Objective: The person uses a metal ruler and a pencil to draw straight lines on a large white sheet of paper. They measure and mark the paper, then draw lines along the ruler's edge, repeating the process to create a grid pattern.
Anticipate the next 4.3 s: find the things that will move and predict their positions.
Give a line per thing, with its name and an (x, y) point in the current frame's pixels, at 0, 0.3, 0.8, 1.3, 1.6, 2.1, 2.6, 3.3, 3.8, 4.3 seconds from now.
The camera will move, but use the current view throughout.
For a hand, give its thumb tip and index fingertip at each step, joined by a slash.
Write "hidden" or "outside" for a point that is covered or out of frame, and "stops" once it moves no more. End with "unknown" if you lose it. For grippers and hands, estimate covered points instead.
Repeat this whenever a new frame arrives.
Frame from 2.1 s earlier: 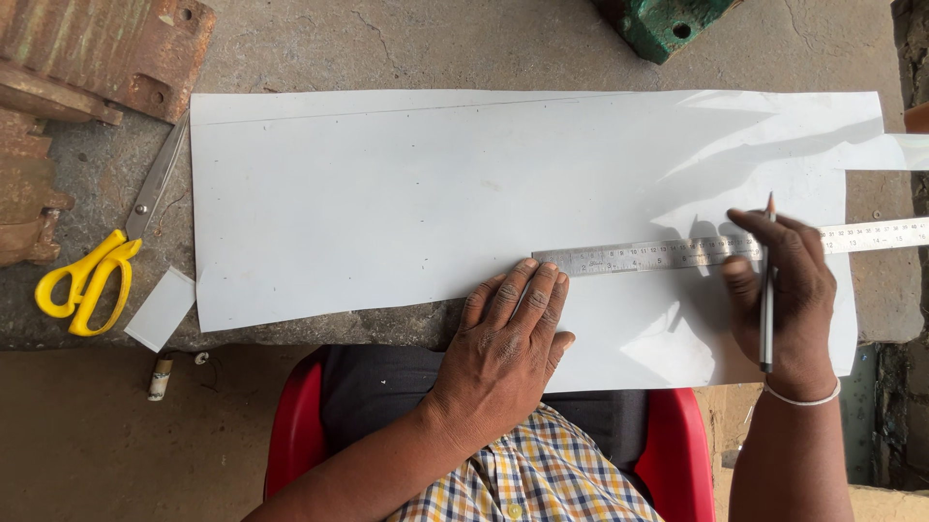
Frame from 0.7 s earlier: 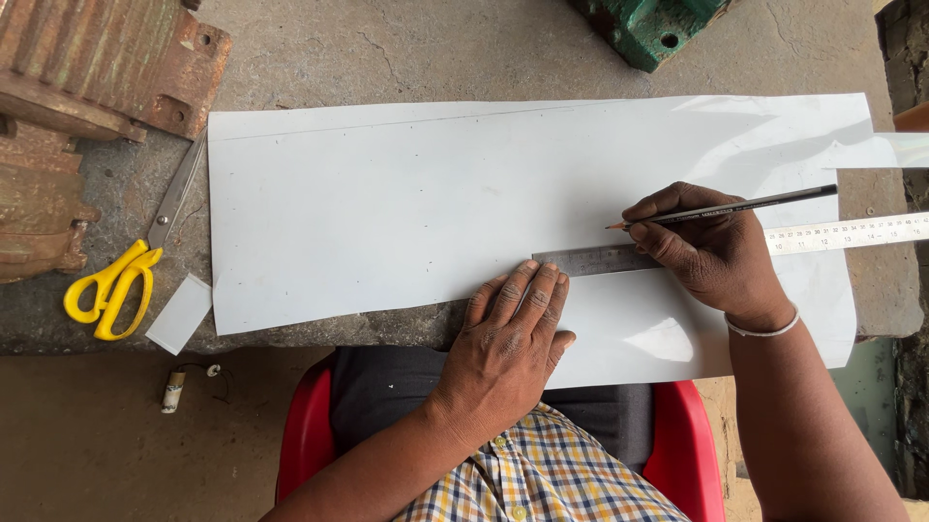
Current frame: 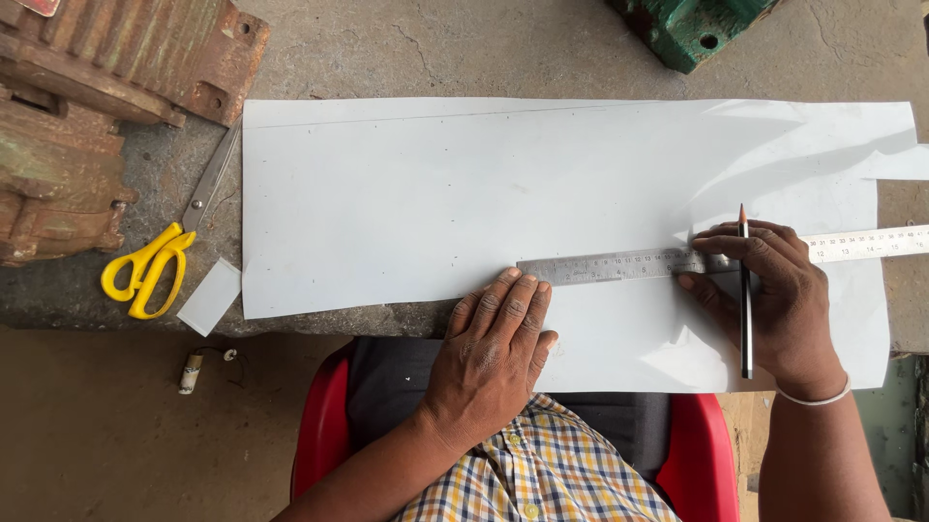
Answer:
black pencil: (745, 291) (746, 294) (747, 293) (616, 304) (601, 304) (671, 286) (718, 298) (726, 243) (687, 225) (687, 225)
long metal ruler: (822, 248) (821, 250) (822, 253) (809, 257) (799, 253) (828, 252) (819, 257) (821, 261) (822, 247) (823, 247)
right hand: (679, 281)/(699, 248) (682, 277)/(702, 252) (684, 273)/(703, 249) (572, 287)/(566, 268) (567, 293)/(566, 272) (614, 273)/(630, 251) (660, 281)/(684, 262) (637, 258)/(634, 240) (609, 257)/(609, 246) (606, 256)/(608, 246)

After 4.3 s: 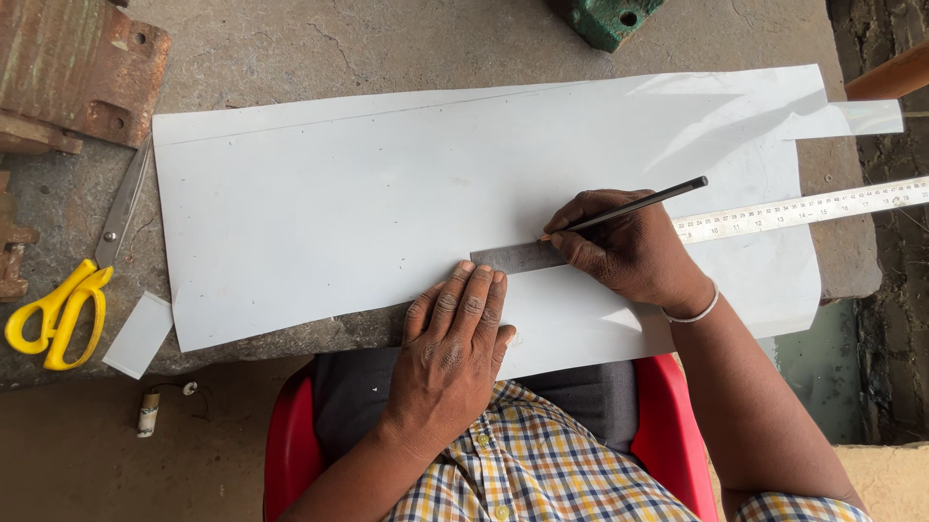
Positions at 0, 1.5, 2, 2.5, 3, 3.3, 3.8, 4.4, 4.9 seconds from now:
black pencil: (626, 209) (707, 265) (763, 212) (717, 201) (700, 203) (697, 203) (697, 203) (687, 240) (518, 110)
long metal ruler: (753, 219) (817, 218) (825, 213) (823, 213) (827, 207) (832, 205) (828, 208) (834, 279) (591, 241)
large white paper sheet: (492, 207) (492, 207) (492, 207) (492, 207) (492, 207) (492, 207) (492, 207) (492, 207) (515, 237)
left hand: (514, 337)/(496, 281) (577, 339)/(560, 277) (579, 335)/(560, 272) (578, 334)/(560, 271) (580, 334)/(561, 270) (581, 333)/(562, 267) (580, 332)/(559, 269) (589, 353)/(565, 284) (408, 300)/(411, 255)
right hand: (551, 247)/(552, 237) (667, 254)/(675, 227) (683, 218)/(671, 201) (633, 225)/(629, 209) (621, 238)/(624, 226) (621, 236)/(623, 225) (625, 227)/(623, 220) (661, 238)/(665, 218) (493, 94)/(499, 52)

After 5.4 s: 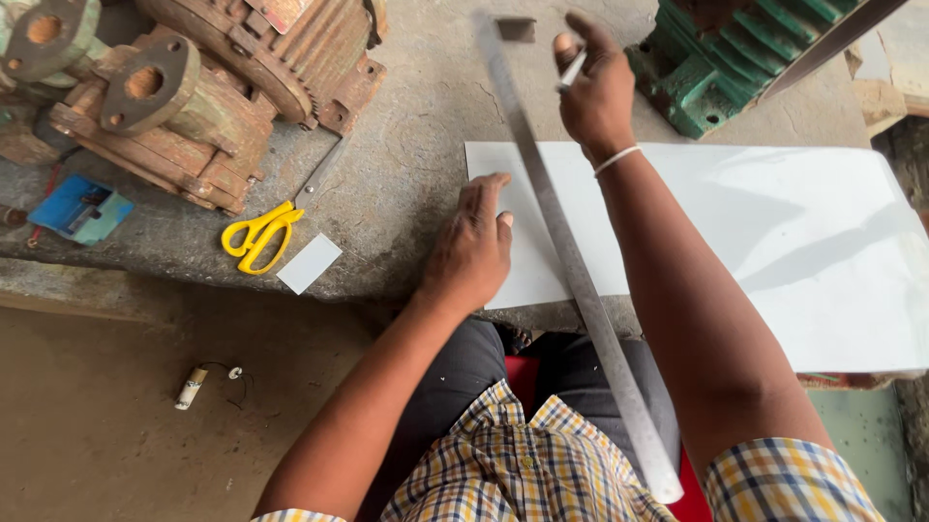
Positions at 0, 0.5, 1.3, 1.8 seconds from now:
black pencil: (572, 70) (686, 250) (688, 254) (693, 255)
long metal ruler: (572, 261) (557, 242) (573, 251) (529, 240)
left hand: (518, 220)/(511, 176) (574, 258)/(539, 184) (588, 264)/(587, 187) (532, 270)/(512, 174)
right hand: (557, 42)/(569, 21) (661, 238)/(678, 207) (663, 240)/(680, 212) (671, 238)/(682, 211)

